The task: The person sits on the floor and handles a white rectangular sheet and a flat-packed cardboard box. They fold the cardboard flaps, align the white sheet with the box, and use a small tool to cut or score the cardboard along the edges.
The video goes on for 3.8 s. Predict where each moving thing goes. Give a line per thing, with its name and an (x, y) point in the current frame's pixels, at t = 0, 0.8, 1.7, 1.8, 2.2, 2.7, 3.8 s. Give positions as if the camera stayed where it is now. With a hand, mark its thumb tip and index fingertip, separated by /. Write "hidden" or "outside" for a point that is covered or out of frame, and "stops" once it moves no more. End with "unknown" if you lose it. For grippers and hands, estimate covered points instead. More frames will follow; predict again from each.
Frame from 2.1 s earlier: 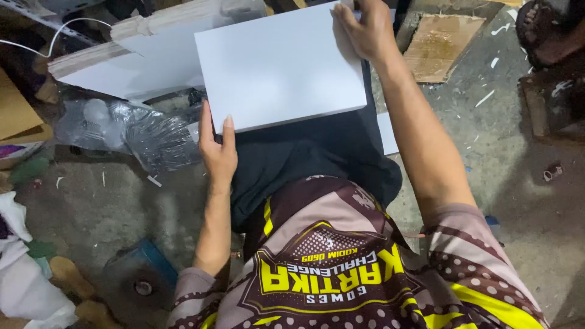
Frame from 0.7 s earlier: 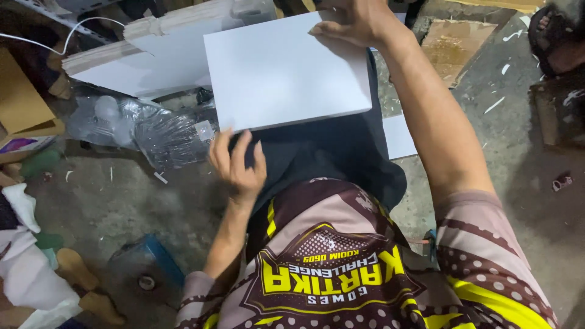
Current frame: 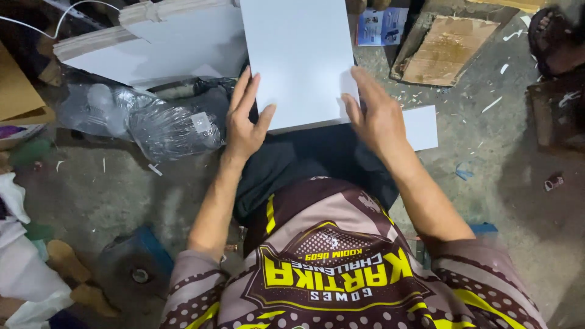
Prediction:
left hand: (271, 104)/(259, 76) (289, 132)/(283, 106) (252, 9)/outside outside (224, 7)/outside (240, 122)/(227, 114) (267, 117)/(247, 97)
right hand: (344, 97)/(349, 73) (339, 117)/(335, 101) (340, 122)/(341, 101) (341, 117)/(342, 100) (365, 93)/(384, 64) (375, 9)/(372, 10) (341, 21)/(337, 5)

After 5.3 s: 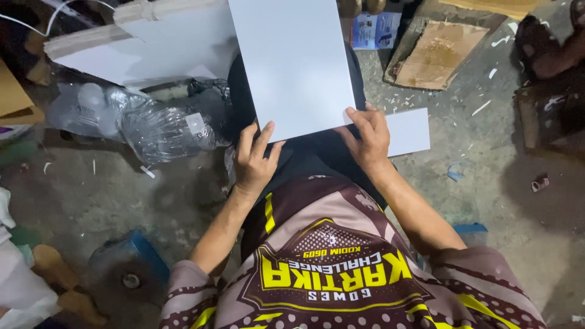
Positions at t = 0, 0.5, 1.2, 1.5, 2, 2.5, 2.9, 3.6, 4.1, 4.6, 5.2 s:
white cardboard box: (292, 62) (311, 71) (295, 66) (296, 61) (294, 59) (292, 60) (296, 56) (295, 60) (294, 63) (297, 66) (296, 58)
left hand: (282, 139)/(272, 123) (251, 112)/(239, 93) (212, 68)/(196, 54) (226, 94)/(209, 75) (232, 107)/(210, 85) (233, 109)/(212, 87) (237, 128)/(212, 89) (233, 111)/(214, 87) (234, 109)/(213, 87) (216, 85)/(224, 70) (222, 80)/(224, 64)
right hand: (337, 126)/(348, 109) (343, 133)/(343, 120) (381, 91)/(377, 83) (382, 78)/(374, 61) (366, 85)/(373, 59) (363, 87)/(372, 60) (220, 159)/(218, 102) (363, 97)/(378, 63) (366, 86)/(370, 63) (373, 88)/(373, 65) (373, 89)/(378, 66)

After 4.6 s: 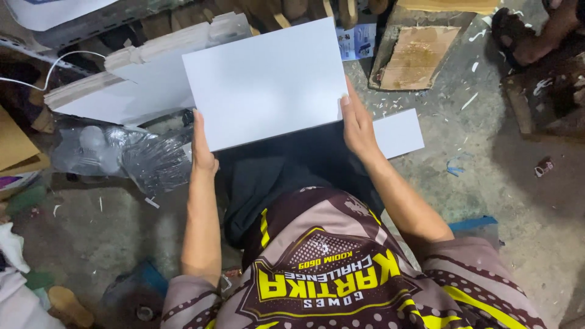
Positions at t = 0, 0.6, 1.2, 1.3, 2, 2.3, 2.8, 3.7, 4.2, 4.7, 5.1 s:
white cardboard box: (265, 86) (264, 80) (294, 60) (312, 53) (426, 84) (423, 123) (412, 123) (402, 136) (396, 129) stops
left hand: (198, 111)/(207, 97) (205, 106)/(205, 91) (231, 91)/(227, 77) (252, 92)/(242, 72) (312, 91)/(308, 73) (246, 124)/(239, 109) (248, 136)/(236, 114) (260, 127)/(247, 104) (251, 108)/(225, 80) (215, 74)/(206, 67) (199, 72)/(195, 43)
right hand: (346, 96)/(344, 75) (347, 97)/(349, 74) (302, 126)/(313, 113) (310, 117)/(325, 106) (428, 112)/(426, 106) (415, 144)/(417, 146) (406, 138)/(404, 144) (396, 160)/(401, 164) (359, 99)/(362, 89) (310, 99)/(327, 64) (313, 95)/(329, 62)

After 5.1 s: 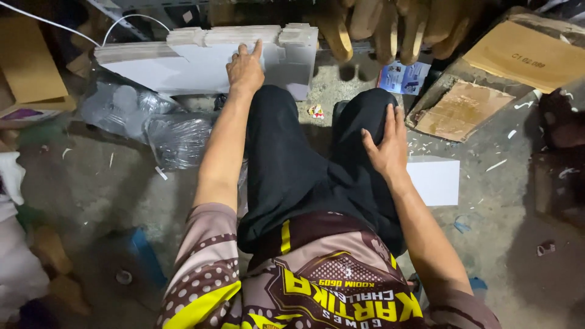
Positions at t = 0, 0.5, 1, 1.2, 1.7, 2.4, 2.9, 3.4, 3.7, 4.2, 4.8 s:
left hand: (254, 70)/(259, 41) (253, 71)/(255, 41) (258, 71)/(255, 55) (250, 69)/(253, 57) (248, 73)/(250, 74) (252, 71)/(251, 62) (249, 66)/(250, 67) (254, 67)/(251, 58) (250, 69)/(250, 63) (252, 69)/(251, 56) (254, 67)/(251, 58)

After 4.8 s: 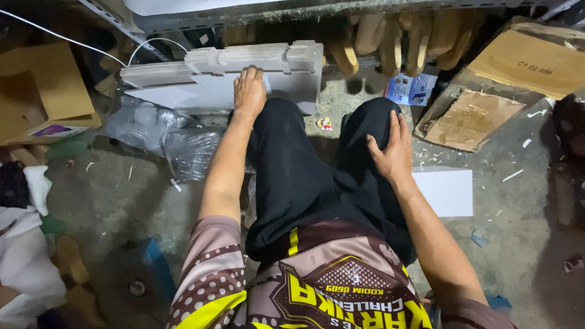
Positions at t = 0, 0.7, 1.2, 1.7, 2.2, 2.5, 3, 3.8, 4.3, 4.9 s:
flat die-cut cardboard box blank: (219, 93) (219, 92) (219, 93) (221, 93) (221, 100) (248, 98) (313, 114) (336, 175) (340, 172) (297, 152)
left hand: (263, 84)/(261, 75) (260, 91)/(262, 82) (260, 92)/(261, 87) (262, 96)/(257, 87) (259, 100)/(259, 99) (260, 94)/(262, 88) (277, 138)/(303, 131) (162, 192)/(186, 182) (224, 171)/(228, 163) (197, 194)/(199, 189)
right hand: (368, 138)/(394, 110) (316, 88)/(305, 80) (316, 83)/(307, 74) (309, 80)/(297, 61) (310, 91)/(307, 90) (327, 78)/(327, 79) (419, 93)/(414, 81) (445, 185)/(439, 175) (435, 195)/(440, 177) (440, 158)/(430, 139)

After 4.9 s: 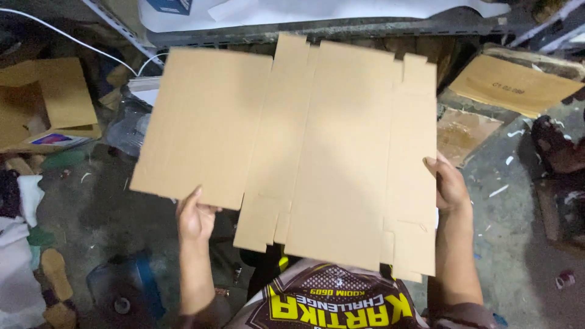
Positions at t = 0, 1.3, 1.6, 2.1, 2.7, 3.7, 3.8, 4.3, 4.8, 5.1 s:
flat die-cut cardboard box blank: (297, 151) (327, 93) (330, 94) (329, 98) (321, 107) (322, 110) stops
left hand: (200, 190)/(202, 185) (333, 235)/(349, 224) (367, 283)/(399, 276) (447, 297)/(456, 297) (371, 184)/(381, 157) (384, 169)/(388, 165) (386, 170)/(391, 164) (387, 169)/(390, 166) (392, 167)/(393, 166) (378, 153)/(381, 152)
right hand: (429, 158)/(419, 142) (326, 175)/(319, 180) (339, 184)/(327, 183) (392, 181)/(391, 184) (402, 174)/(404, 172) (396, 171)/(398, 170) (396, 171)/(398, 169) (398, 169)/(398, 171) (399, 172)/(398, 172) (404, 171)/(402, 171)

